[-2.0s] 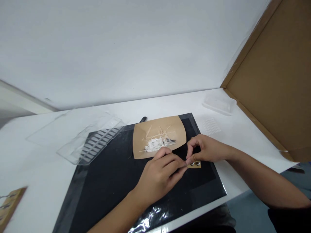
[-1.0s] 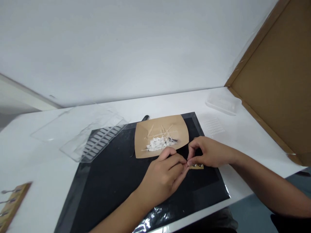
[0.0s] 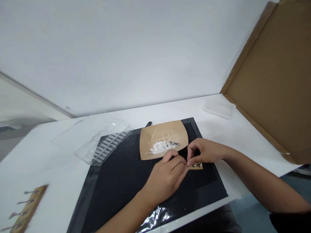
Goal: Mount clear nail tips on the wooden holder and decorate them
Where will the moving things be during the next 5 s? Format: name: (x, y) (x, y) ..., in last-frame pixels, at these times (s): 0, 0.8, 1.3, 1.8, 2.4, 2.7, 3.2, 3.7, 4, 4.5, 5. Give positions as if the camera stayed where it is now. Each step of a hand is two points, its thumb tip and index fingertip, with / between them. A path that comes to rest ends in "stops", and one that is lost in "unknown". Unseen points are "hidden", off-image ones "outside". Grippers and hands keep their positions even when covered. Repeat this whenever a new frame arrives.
left hand: (188, 167)/(188, 170) (187, 167)/(188, 170) (186, 167)/(187, 170) (186, 167)/(186, 169) (185, 167)/(186, 171) (185, 168)/(187, 170) (186, 169)/(186, 172) (179, 166)/(183, 162) (160, 160)/(163, 161) (116, 147)/(122, 142) (122, 140)/(127, 137)
right hand: (187, 168)/(190, 163) (201, 173)/(192, 160) (199, 170)/(193, 160) (196, 171)/(191, 161) (193, 166)/(192, 162) (192, 167)/(192, 164) (188, 163)/(191, 161) (187, 159)/(189, 161) (187, 158)/(190, 160) (191, 151)/(189, 152) (200, 132)/(197, 130)

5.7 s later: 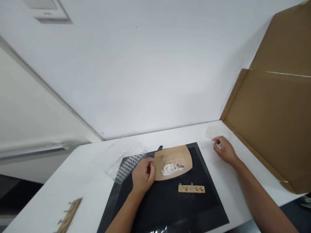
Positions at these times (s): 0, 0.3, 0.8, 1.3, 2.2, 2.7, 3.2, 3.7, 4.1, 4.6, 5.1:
brown paper tray with white scraps: (173, 162) (173, 162) (173, 162) (173, 162) (173, 162) (175, 167) (174, 170) (175, 170) (172, 169) (171, 168) (173, 171)
left hand: (152, 162)/(154, 161) (151, 162)/(154, 162) (153, 162)/(155, 163) (153, 163)/(155, 162) (155, 161)/(152, 155) (156, 167)/(158, 154) (156, 170)/(160, 163) (155, 170)/(160, 162) (153, 166)/(156, 162) (151, 165)/(154, 161) (153, 168)/(157, 163)
right hand: (215, 143)/(213, 141) (206, 150)/(204, 144) (201, 148)/(201, 143) (201, 145)/(203, 147) (211, 141)/(211, 140) (211, 143)/(208, 142) (212, 142)/(211, 140) (210, 143)/(212, 136) stops

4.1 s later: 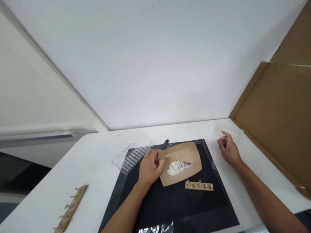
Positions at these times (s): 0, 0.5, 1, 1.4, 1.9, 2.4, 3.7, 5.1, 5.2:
brown paper tray with white scraps: (180, 164) (179, 163) (181, 165) (182, 165) (180, 167) (179, 157) stops
strip of clear nail tips: hidden hidden hidden hidden hidden hidden (187, 166) (191, 176) (191, 176)
left hand: (160, 158)/(162, 155) (158, 157)/(161, 154) (160, 161)/(164, 156) (162, 162)/(166, 156) (164, 164)/(167, 157) (162, 161)/(165, 156) (176, 162)/(170, 153) (181, 171)/(180, 172) (181, 172)/(180, 172)
right hand: (218, 140)/(222, 132) (219, 140)/(218, 133) (218, 142)/(220, 132) (197, 139)/(193, 129) (179, 138)/(177, 134) (182, 128)/(184, 130) (190, 164)/(185, 163) (188, 171)/(185, 170) (188, 173)/(185, 171)

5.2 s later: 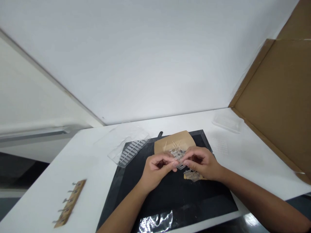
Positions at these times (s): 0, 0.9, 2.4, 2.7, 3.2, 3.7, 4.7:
strip of clear nail tips: (188, 168) (193, 176) (197, 175) (201, 176) (198, 176) (196, 175) (190, 169)
left hand: (177, 163)/(177, 164) (178, 165)/(177, 162) (181, 170)/(182, 166) (181, 170)/(183, 169) (180, 168)/(182, 167) (179, 166)/(180, 169) (180, 163)/(180, 160)
right hand: (184, 164)/(182, 163) (185, 163)/(185, 163) (185, 163)/(187, 165) (185, 167)/(187, 166) (185, 166)/(184, 164) (184, 165)/(178, 162) (184, 159)/(181, 156)

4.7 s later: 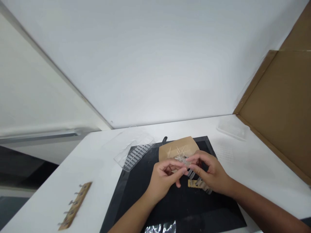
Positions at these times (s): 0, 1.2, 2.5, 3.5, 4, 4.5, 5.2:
single clear nail tip: hidden hidden (186, 167) (197, 155) (199, 151) (197, 151) (200, 148)
left hand: (186, 169)/(185, 166) (184, 165)/(185, 167) (189, 173)/(189, 179) (146, 171)/(148, 172) (159, 164)/(157, 160) (159, 162)/(155, 161) (156, 156)/(148, 154)
right hand: (190, 165)/(186, 162) (190, 165)/(186, 162) (188, 175)/(185, 171) (199, 155)/(200, 158) (201, 150)/(201, 153) (199, 151)/(201, 154) (201, 149)/(202, 151)

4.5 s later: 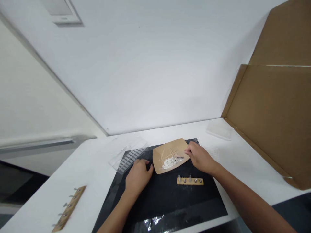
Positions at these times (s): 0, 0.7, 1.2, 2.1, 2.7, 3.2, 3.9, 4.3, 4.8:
black nail file: (155, 144) (153, 142) (167, 147) (177, 152) (171, 153) (170, 153) stops
single clear nail tip: (185, 151) (187, 149) (184, 152) (181, 152) (177, 151) (177, 150) (174, 149) stops
left hand: (151, 165)/(148, 164) (146, 156)/(139, 155) (164, 156)/(167, 148) (173, 158)/(178, 158) (171, 158)/(175, 163) (171, 158)/(174, 164) stops
right hand: (187, 151)/(188, 155) (188, 149)/(189, 151) (185, 152)/(185, 155) (183, 152)/(182, 154) (178, 152)/(178, 154) (178, 150)/(178, 153) stops

